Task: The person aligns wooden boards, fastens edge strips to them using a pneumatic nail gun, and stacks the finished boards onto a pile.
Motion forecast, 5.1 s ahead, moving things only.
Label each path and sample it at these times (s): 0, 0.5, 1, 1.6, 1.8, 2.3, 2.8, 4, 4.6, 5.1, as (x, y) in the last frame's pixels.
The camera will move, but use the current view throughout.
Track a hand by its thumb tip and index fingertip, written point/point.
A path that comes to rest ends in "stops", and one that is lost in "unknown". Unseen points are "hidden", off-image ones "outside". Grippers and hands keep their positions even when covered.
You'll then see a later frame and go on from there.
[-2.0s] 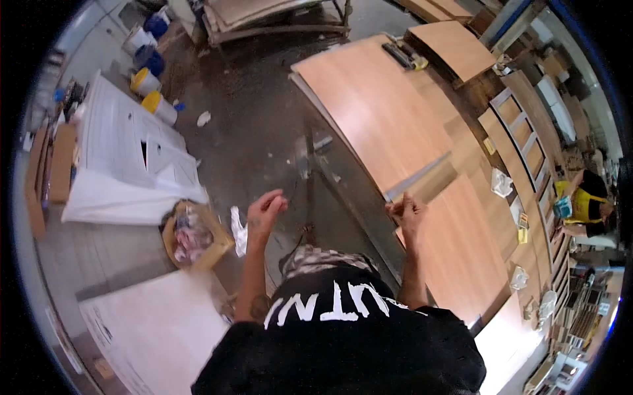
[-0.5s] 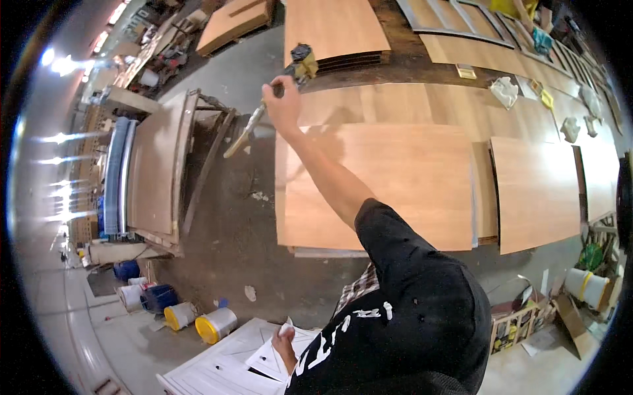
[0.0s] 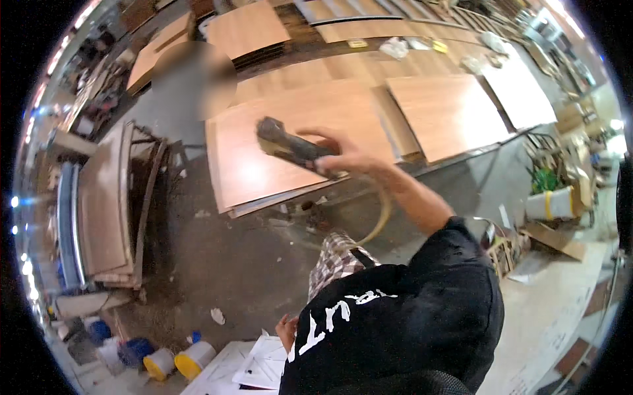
yellow and black pneumatic nail gun: (292, 146) (436, 119) (440, 122) (440, 122) (440, 122) (440, 122) (440, 122) (440, 122) (439, 135) (418, 190)
light wood veneer board: (302, 133) (302, 133) (284, 151) (298, 151) (298, 151) (296, 151) (302, 150) (302, 153) (296, 162) (296, 179)
left hand: (289, 323)/(283, 316) (238, 279)/(232, 277) (220, 232)/(202, 220) (236, 228)/(221, 221) (236, 228)/(223, 220) (234, 227)/(226, 224) (233, 226)/(227, 227) (351, 168)/(336, 157) (370, 159)/(353, 143) (370, 159)/(352, 143)
right hand: (320, 164)/(302, 130) (434, 136)/(434, 119) (377, 178)/(388, 162) (386, 175)/(394, 161) (385, 174)/(394, 158) (382, 174)/(394, 160) (388, 174)/(397, 168) (391, 177)/(392, 175) (430, 147)/(435, 139) (407, 199)/(415, 199)

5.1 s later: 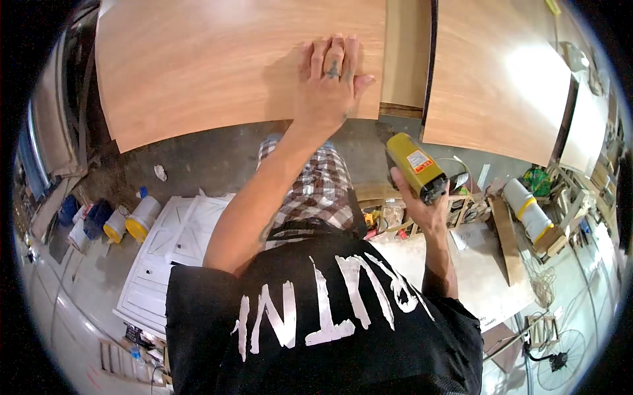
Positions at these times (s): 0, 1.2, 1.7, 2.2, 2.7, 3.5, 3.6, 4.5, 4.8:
yellow and black pneumatic nail gun: (415, 166) (370, 150) hidden outside hidden (91, 98) (98, 129) (112, 138) (118, 138)
light wood veneer board: (242, 59) (250, 20) (247, 34) (262, 21) (265, 21) (213, 47) (221, 39) (221, 36) (227, 41)
left hand: (371, 78)/(353, 40) (144, 32)/(119, 40) (137, 11)/(135, 8) (138, 11)/(137, 6) (136, 14)/(137, 9) (153, 134)/(145, 140) (157, 132)/(154, 137) stops
right hand: (392, 173)/(403, 170) (313, 195)/(369, 167) unknown

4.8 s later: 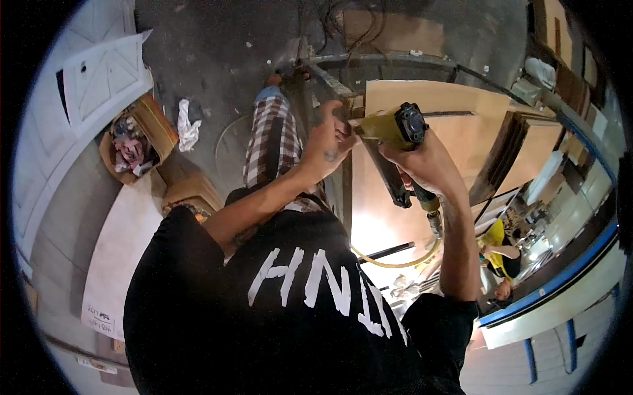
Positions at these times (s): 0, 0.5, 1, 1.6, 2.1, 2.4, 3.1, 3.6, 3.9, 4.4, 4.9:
yellow and black pneumatic nail gun: (394, 140) (398, 278) (400, 279) (424, 237) (421, 235) (416, 231) (420, 235) (421, 234) (421, 250) (375, 260) (371, 263)
light wood veneer board: (398, 193) (393, 174) (393, 174) (391, 156) (396, 166) (394, 165) (391, 159) (397, 168) (393, 162) (393, 162) (396, 154)
left hand: (359, 142)/(338, 105) (335, 124)/(327, 95) (406, 211)/(426, 216) (408, 206)/(432, 203) (410, 211)/(432, 207) (410, 209)/(430, 205) (408, 202)/(427, 203) (408, 209)/(428, 208) (419, 190)/(416, 184) (320, 84)/(304, 69) (337, 89)/(317, 82)
right hand: (384, 153)/(388, 142) (391, 275)/(395, 271) (399, 274)/(397, 272) (425, 230)/(421, 231) (422, 227)/(420, 229) (417, 223)/(414, 226) (424, 227)/(421, 227) (423, 226)/(420, 228) (425, 240)/(421, 238) (372, 252)/(385, 262) (352, 232)/(355, 236)

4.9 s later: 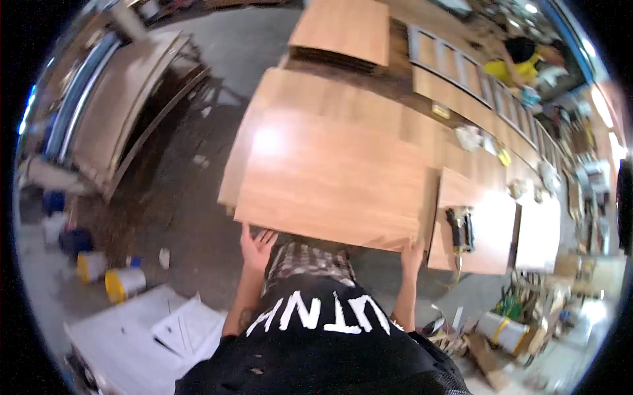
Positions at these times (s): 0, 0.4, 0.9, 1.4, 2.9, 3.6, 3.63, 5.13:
light wood veneer board: (334, 178) (311, 189) (307, 189) (332, 182) (329, 41) (333, 32) (333, 32) (353, 18)
left hand: (244, 222)/(255, 226) (209, 211)/(229, 214) (228, 194)/(242, 183) (252, 231)/(267, 225) (290, 99)/(303, 101) (302, 64)/(304, 72) (303, 62)/(305, 71) (298, 179)/(295, 186)
right hand: (411, 238)/(423, 235) (381, 256)/(381, 261) (377, 243)/(368, 238) (382, 260)/(379, 246) (365, 105)/(358, 111) (381, 86)/(378, 89) (381, 85)/(378, 88) (447, 227)/(458, 221)

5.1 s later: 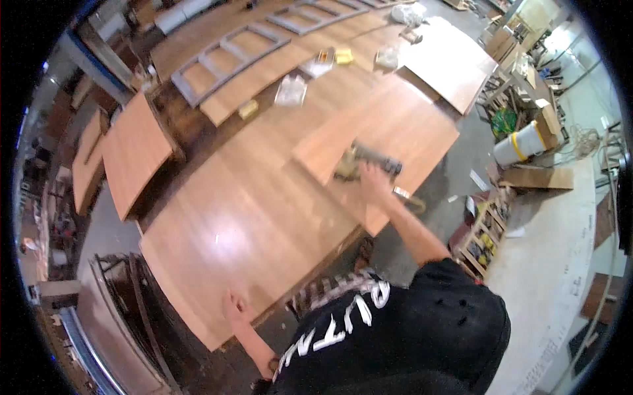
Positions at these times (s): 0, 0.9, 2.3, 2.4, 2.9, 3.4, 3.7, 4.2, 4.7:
yellow and black pneumatic nail gun: (364, 164) (461, 88) (459, 83) (459, 83) (459, 83) (459, 83) (459, 83) (459, 83) (474, 102)
light wood veneer board: (381, 136) (381, 136) (380, 143) (382, 143) (383, 142) (378, 143) (387, 137) (401, 132) (388, 139)
left hand: (227, 288)/(232, 294) (323, 265)/(337, 274) (354, 245)/(341, 248) (355, 243)/(343, 246) (358, 242)/(347, 245) (353, 246)/(342, 249) (368, 234)/(357, 235) (438, 121)/(425, 110) (429, 125)/(416, 114)
right hand: (360, 177)/(363, 163) (465, 96)/(467, 94) (450, 139)/(450, 132) (450, 140)/(450, 133) (451, 141)/(451, 134) (449, 139)/(449, 134) (451, 139)/(451, 134) (463, 115)/(461, 110) (477, 107)/(471, 103)

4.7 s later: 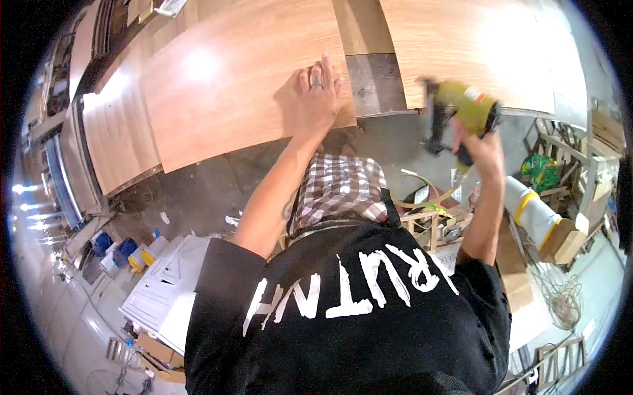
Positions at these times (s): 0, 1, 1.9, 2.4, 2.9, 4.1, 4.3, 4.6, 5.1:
yellow and black pneumatic nail gun: (459, 114) (400, 149) (414, 145) (191, 47) (142, 40) (152, 45) (153, 44) (147, 48) (144, 50)
light wood veneer board: (247, 79) (250, 90) (249, 83) (241, 80) (209, 86) (205, 87) (204, 86) (204, 84) (215, 84)
left hand: (341, 85)/(323, 60) (350, 83)/(333, 56) (329, 82)/(316, 57) (185, 67)/(168, 66) (190, 58)/(173, 55) (168, 64)/(172, 65) stops
right hand: (449, 126)/(456, 111) (392, 162)/(399, 155) (402, 162)/(411, 158) (117, 92)/(218, 33) (135, 51)/(144, 39) (143, 58)/(156, 43) (146, 53)/(153, 43) (141, 57)/(147, 48) (139, 60)/(145, 50)

